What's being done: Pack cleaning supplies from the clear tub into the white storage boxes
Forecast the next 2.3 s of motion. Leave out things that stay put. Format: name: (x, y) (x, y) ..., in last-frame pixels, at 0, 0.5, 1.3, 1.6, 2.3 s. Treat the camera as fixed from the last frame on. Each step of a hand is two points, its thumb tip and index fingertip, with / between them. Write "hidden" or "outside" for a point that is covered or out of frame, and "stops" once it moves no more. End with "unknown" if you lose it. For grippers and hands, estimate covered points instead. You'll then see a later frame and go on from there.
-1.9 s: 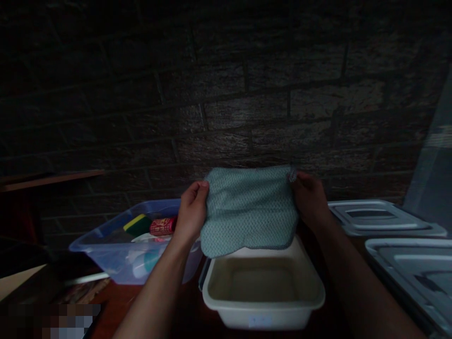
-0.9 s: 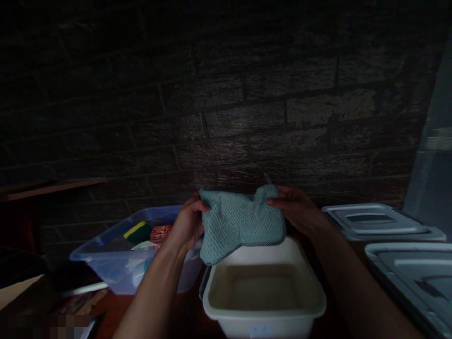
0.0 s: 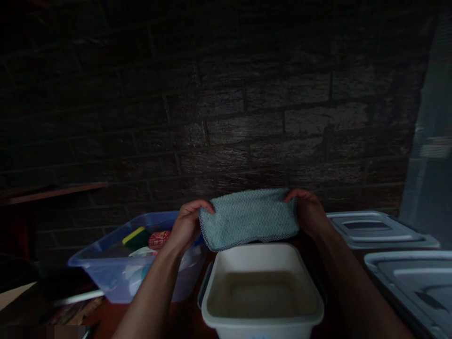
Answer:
teal cleaning cloth: (249, 218) (247, 223) (255, 251) (258, 268) (257, 288)
left hand: (208, 212)/(210, 213) (200, 207)/(207, 209) (229, 224)/(230, 228) (227, 240)/(223, 255) (234, 253)/(238, 242)
right hand: (293, 200)/(288, 202) (281, 200)/(277, 200) (282, 227)/(281, 215) (286, 236)/(285, 236) (279, 258)/(273, 251)

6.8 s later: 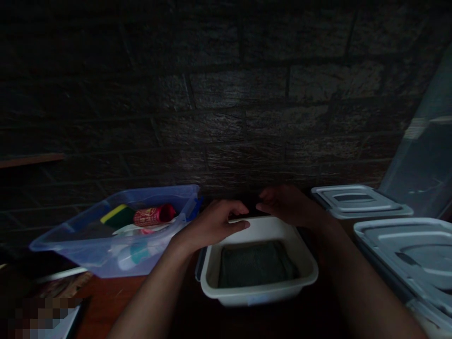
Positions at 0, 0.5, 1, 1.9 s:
left hand: (250, 224)/(252, 217) (241, 222)/(244, 223) (239, 222)/(245, 223) (248, 219)/(251, 218)
right hand: (258, 208)/(258, 206) (264, 216)/(261, 223) (268, 214)/(264, 220) (260, 205)/(261, 213)

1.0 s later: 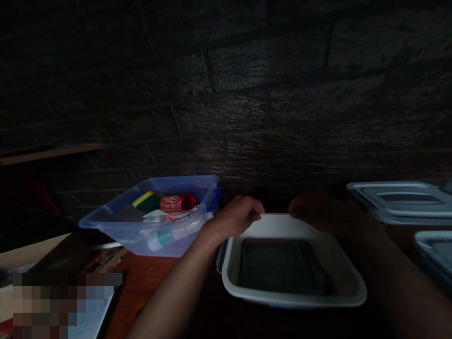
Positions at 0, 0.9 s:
left hand: (261, 216)/(268, 218) (272, 215)/(274, 213)
right hand: (294, 210)/(288, 216) (285, 200)/(286, 208)

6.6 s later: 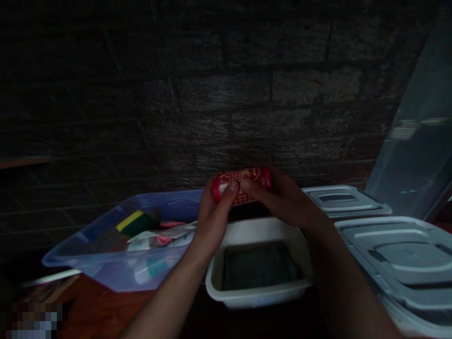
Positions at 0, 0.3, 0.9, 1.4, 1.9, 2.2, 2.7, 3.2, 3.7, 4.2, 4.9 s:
red roll of trash bags: (242, 186) (245, 189) (238, 204) (244, 207) (244, 205) (243, 200) (233, 201) (237, 203) (234, 199) (234, 201) (229, 199)
right hand: (245, 181)/(243, 176) (255, 171)/(250, 184) (247, 182)/(240, 184) (251, 195)/(248, 190) (250, 187)/(245, 194) (253, 187)/(251, 194) (244, 195)/(239, 198) (237, 212)/(234, 189) (235, 230)/(232, 176) (234, 231)/(230, 178) (234, 234)/(226, 187)

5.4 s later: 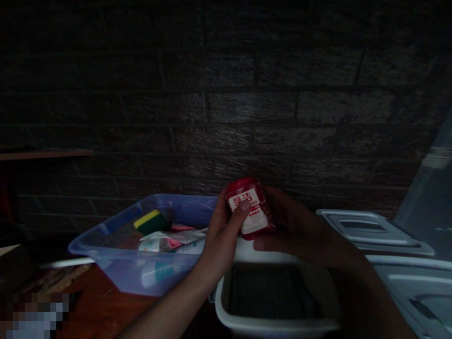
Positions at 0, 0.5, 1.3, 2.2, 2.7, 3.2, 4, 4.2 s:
left hand: (246, 202)/(239, 184) (254, 207)/(244, 185) unknown
right hand: (257, 247)/(251, 190) (256, 225)/(257, 187) (256, 229)/(253, 194) (252, 230)/(253, 197) (256, 224)/(260, 196) unknown

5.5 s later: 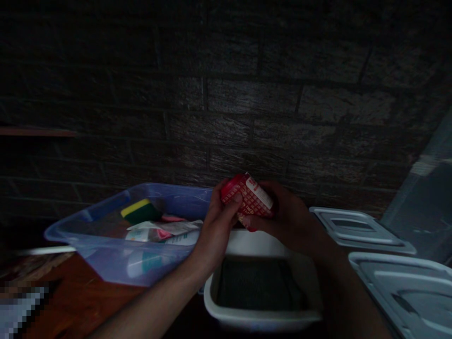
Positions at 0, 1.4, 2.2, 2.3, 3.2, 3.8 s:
red roll of trash bags: (247, 200) (241, 201) (249, 205) (251, 211) (250, 202) (254, 201)
left hand: (239, 193)/(232, 179) (242, 195)/(230, 182) (266, 222)/(247, 183) (270, 232)/(248, 183) (266, 223)/(241, 177) (229, 188)/(249, 189)
right hand: (245, 221)/(253, 191) (246, 238)/(242, 184) (249, 236)/(244, 192) (252, 231)/(244, 190) (256, 220)/(248, 184) (249, 232)/(251, 182)

